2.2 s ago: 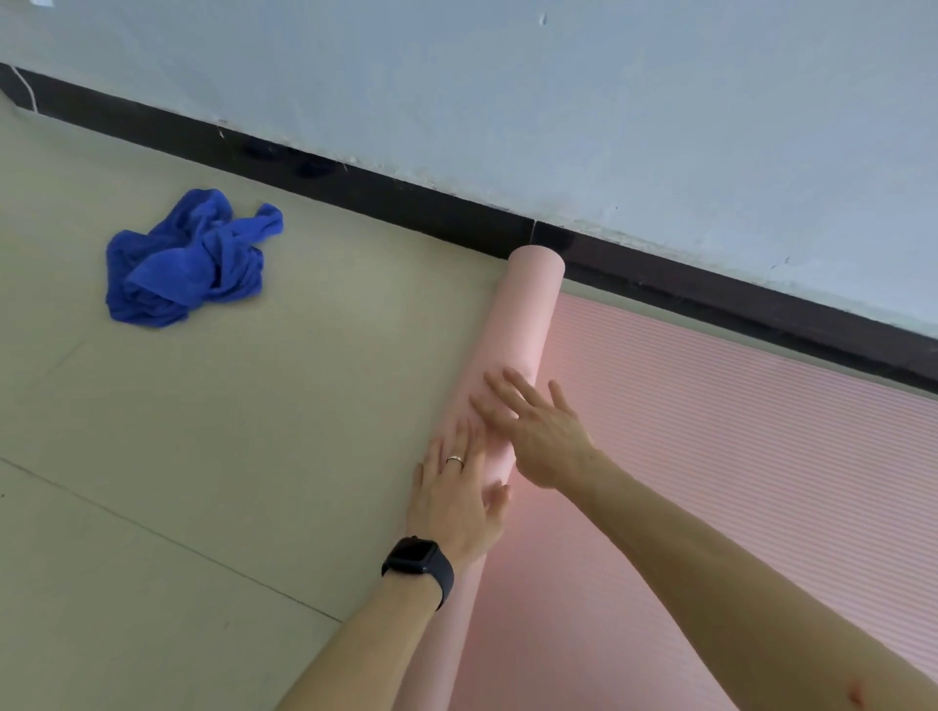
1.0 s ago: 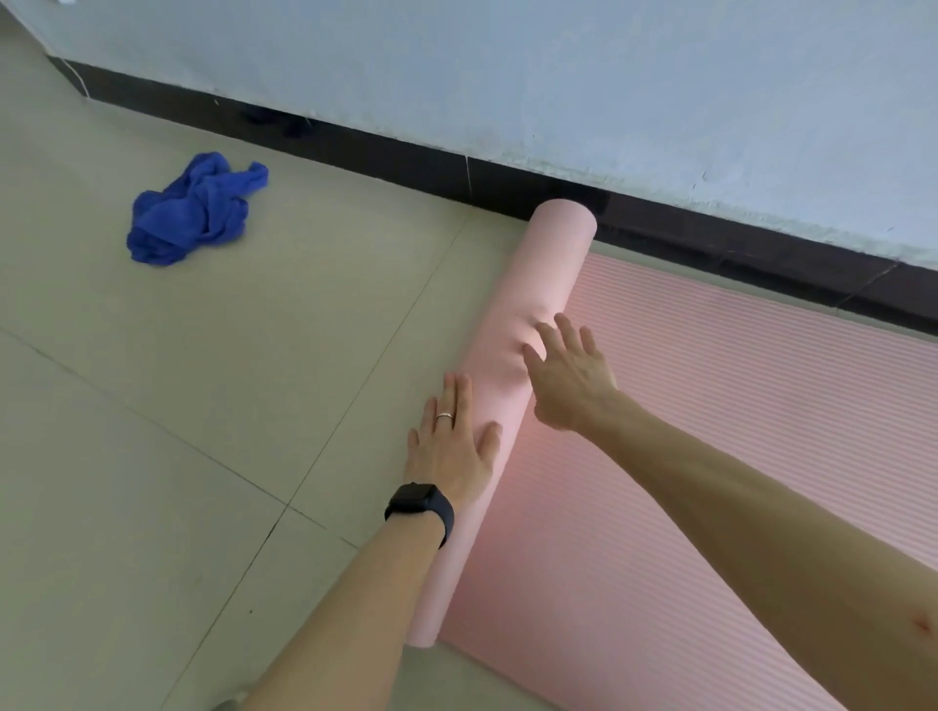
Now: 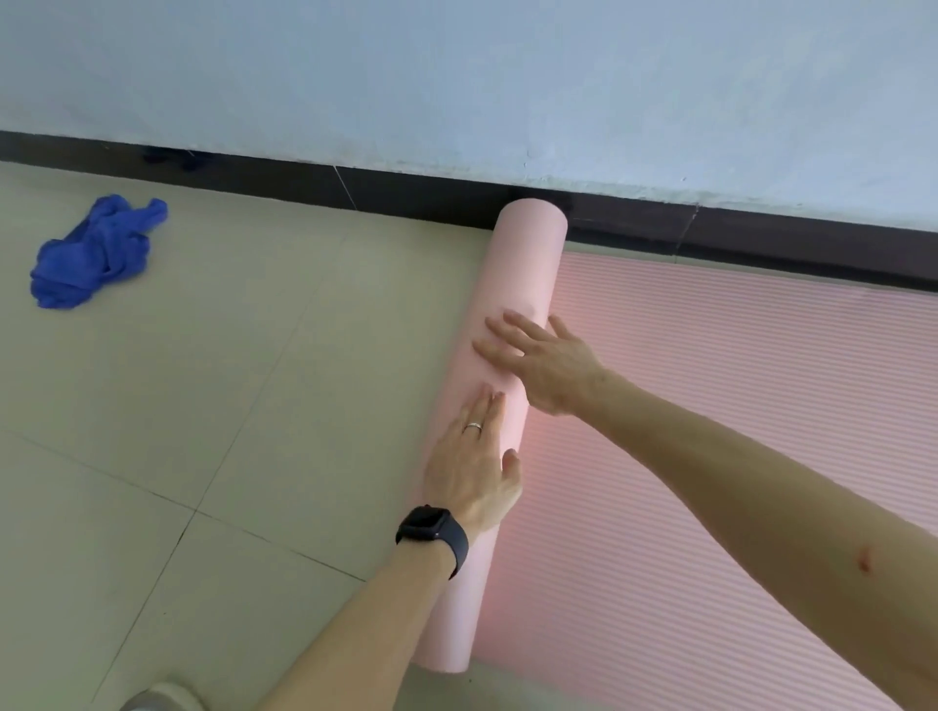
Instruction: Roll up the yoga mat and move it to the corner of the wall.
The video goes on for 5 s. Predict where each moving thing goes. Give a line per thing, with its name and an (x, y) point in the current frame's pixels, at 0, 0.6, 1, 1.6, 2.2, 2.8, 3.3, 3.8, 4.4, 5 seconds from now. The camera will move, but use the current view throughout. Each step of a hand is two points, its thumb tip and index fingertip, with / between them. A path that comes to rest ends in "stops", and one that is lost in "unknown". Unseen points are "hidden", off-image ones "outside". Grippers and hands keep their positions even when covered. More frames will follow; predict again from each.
pink yoga mat: (484, 410) (551, 427) (591, 455) (724, 494) (865, 515) outside outside outside outside outside
left hand: (504, 443)/(494, 386) (564, 447)/(529, 387) (584, 438)/(556, 381) (726, 441)/(708, 366) (838, 418)/(861, 342) outside outside outside outside outside
right hand: (526, 373)/(479, 331) (604, 385)/(553, 331) (696, 438)/(642, 382) (792, 425)/(771, 386) (919, 466)/(909, 414) outside outside outside outside outside

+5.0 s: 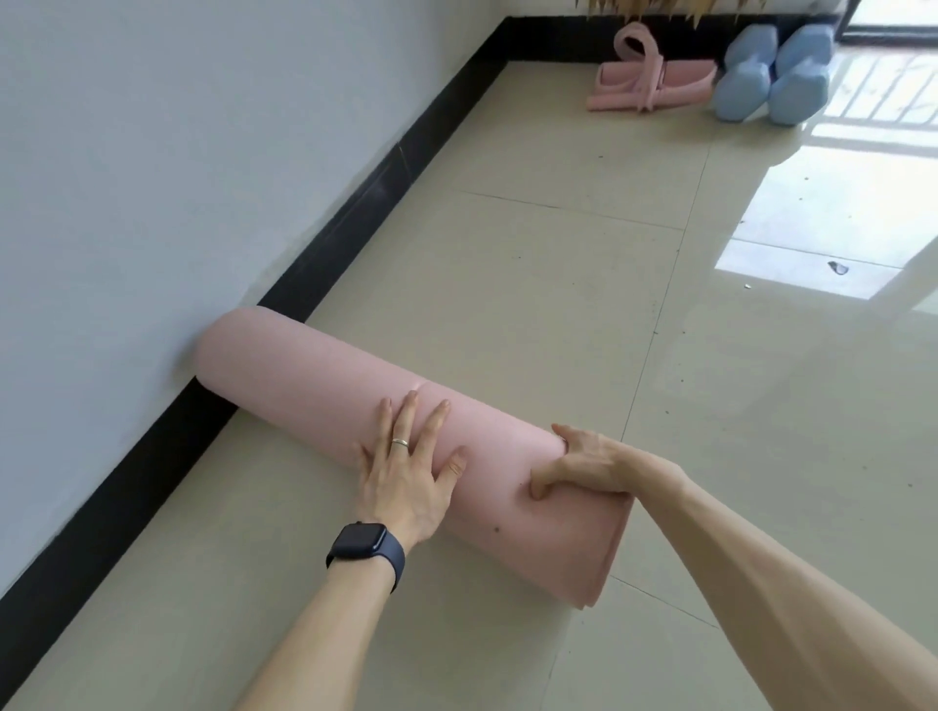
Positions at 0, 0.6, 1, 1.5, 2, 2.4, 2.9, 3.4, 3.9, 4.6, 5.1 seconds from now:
pink yoga mat: (432, 443) (353, 535) outside outside hidden hidden hidden hidden hidden hidden outside
left hand: (460, 449)/(439, 402) (341, 608)/(263, 562) outside outside unknown
right hand: (529, 489)/(540, 446) (474, 650)/(484, 542) outside outside unknown

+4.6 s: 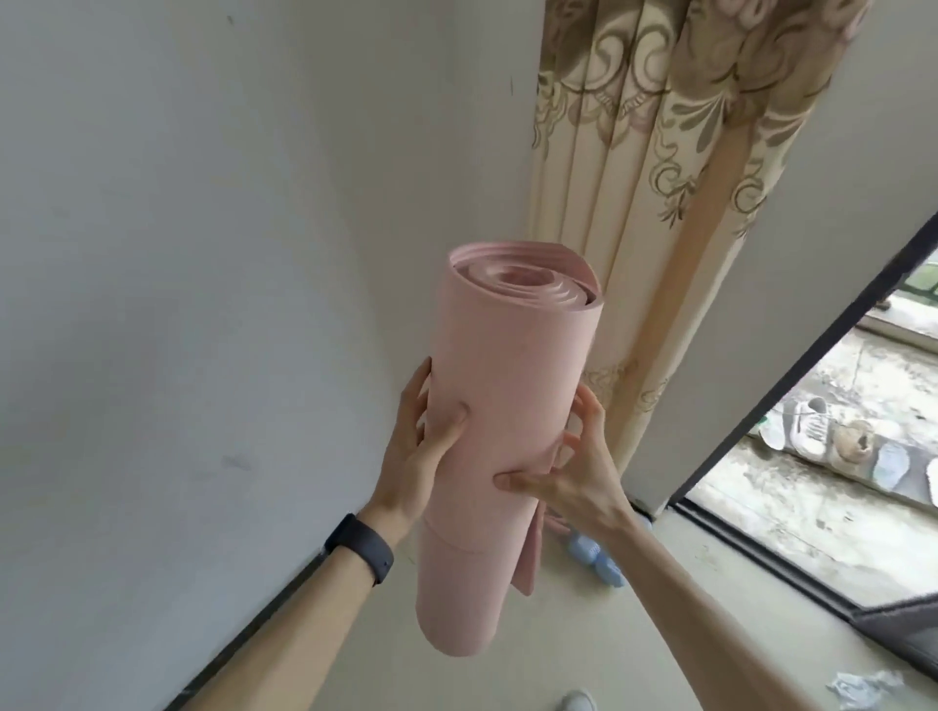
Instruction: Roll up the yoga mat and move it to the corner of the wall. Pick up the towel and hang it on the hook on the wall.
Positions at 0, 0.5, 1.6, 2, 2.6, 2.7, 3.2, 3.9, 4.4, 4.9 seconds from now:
pink yoga mat: (498, 440) (473, 355) (467, 349) (469, 347) (468, 332) (466, 315) (502, 286) hidden hidden hidden
left hand: (467, 406)/(435, 357) (444, 354)/(435, 328) (457, 336)/(436, 339) (462, 338)/(441, 331) (458, 337)/(455, 339) (454, 318)/(454, 321) (391, 272)/(373, 260) unknown
right hand: (495, 487)/(563, 378) (474, 355)/(503, 311) (476, 337)/(488, 342) (483, 341)/(491, 341) (493, 325)/(484, 326) (493, 303)/(484, 302) (467, 235)/(453, 232) unknown

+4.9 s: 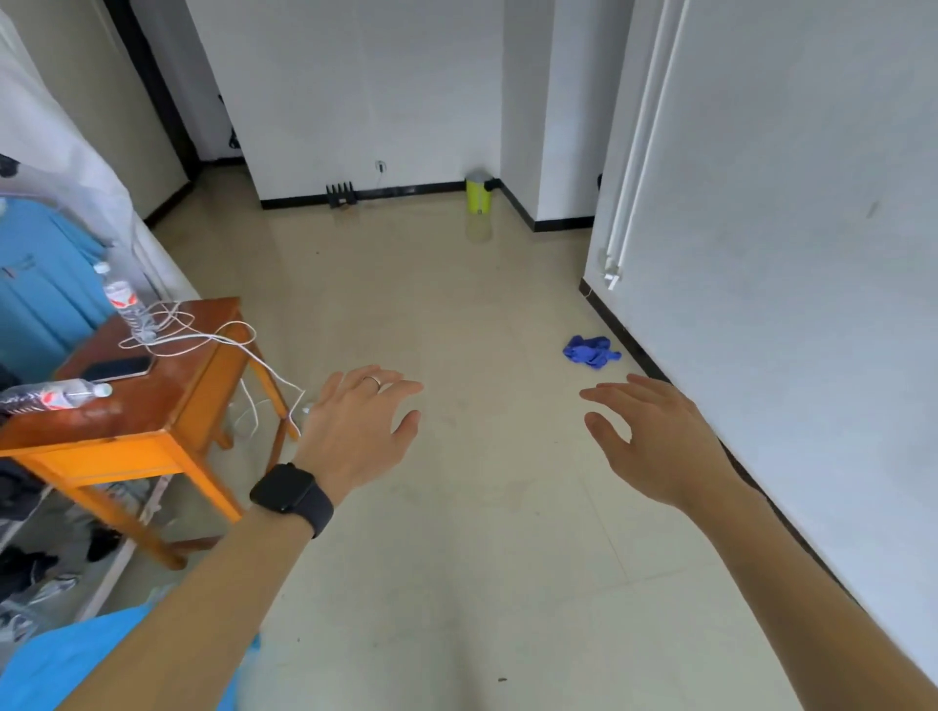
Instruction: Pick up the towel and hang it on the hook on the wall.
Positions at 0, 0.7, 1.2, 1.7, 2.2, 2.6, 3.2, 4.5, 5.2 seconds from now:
blue towel: (591, 352) (591, 352) (591, 352) (591, 352) (591, 352) (591, 352) (586, 353) (632, 208) (574, 237)
left hand: (414, 407)/(418, 380) (403, 255)/(408, 249) (486, 220)/(492, 218) (554, 201)/(560, 201) (586, 228)/(592, 232) (571, 294)/(579, 295) (566, 347)/(573, 346) (646, 184)/(650, 182) (619, 184)/(625, 175)
right hand: (595, 420)/(584, 397) (488, 268)/(491, 266) (528, 236)/(531, 236) (570, 220)/(576, 221) (590, 245)/(598, 249) (584, 304)/(594, 309) (576, 355)/(590, 353) (610, 203)/(619, 193) (537, 243)/(549, 231)

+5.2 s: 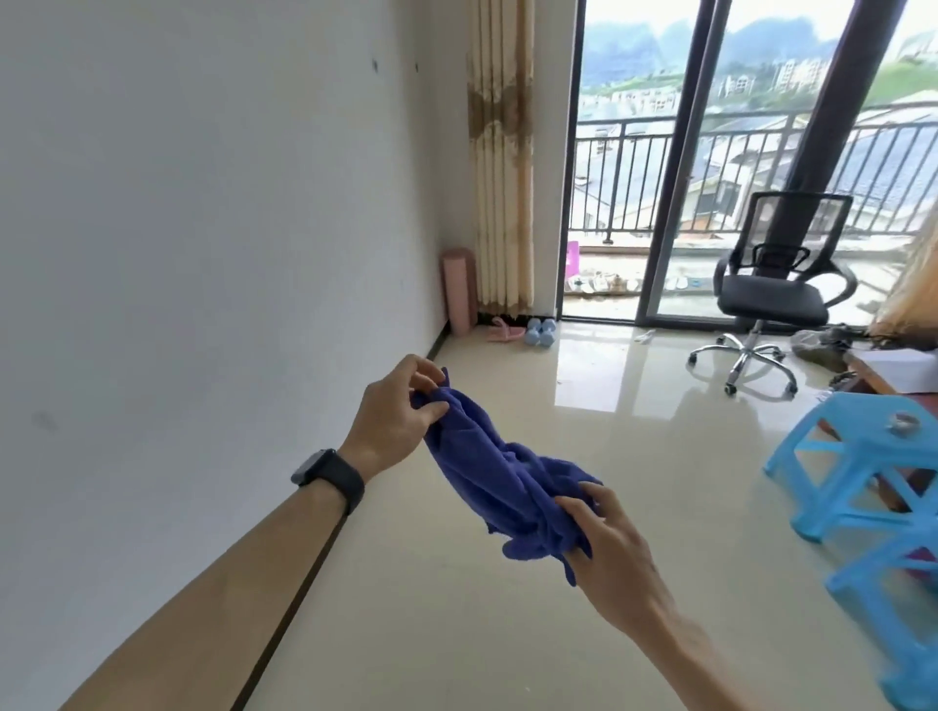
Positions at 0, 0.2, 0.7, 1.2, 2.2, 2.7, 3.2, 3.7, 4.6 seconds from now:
blue towel: (510, 484) (534, 445) (516, 334) (545, 283) (569, 214) (544, 206) (497, 180) (450, 160) (398, 118)
left hand: (445, 402)/(443, 383) (499, 341)/(512, 323) (512, 255)/(522, 240) (518, 223)/(525, 219) (568, 188)/(565, 190) (510, 195)/(507, 195) (458, 170)/(451, 171) (424, 137)/(417, 138) (391, 64)/(390, 63)
right hand: (563, 545)/(545, 516) (576, 491)/(565, 465) (533, 303)/(532, 304) (562, 270)/(564, 268) (574, 193)/(576, 189) (535, 186)/(534, 185) (487, 157)/(487, 156) (442, 130)/(443, 129) (394, 65)/(393, 66)

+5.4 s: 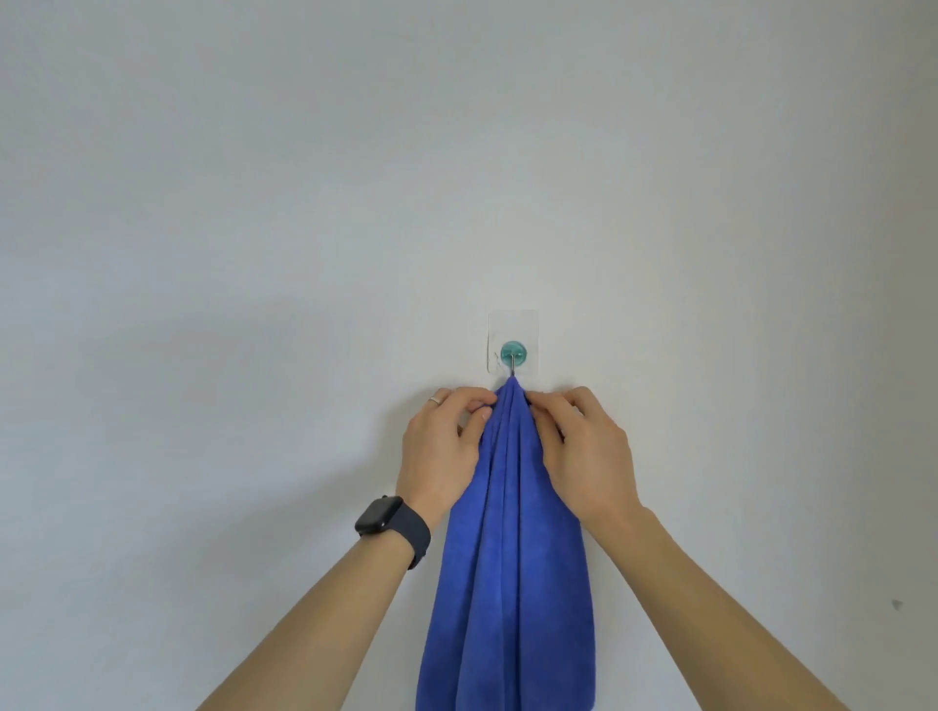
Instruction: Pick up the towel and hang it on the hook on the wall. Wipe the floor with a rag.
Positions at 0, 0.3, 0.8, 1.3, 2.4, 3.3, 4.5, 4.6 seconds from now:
blue towel: (510, 557) (512, 577) (517, 549) (517, 549) hidden hidden hidden hidden
left hand: (480, 407)/(495, 397) (494, 516)/(501, 471) outside unknown
right hand: (539, 413)/(524, 394) (534, 531)/(531, 486) outside outside unknown

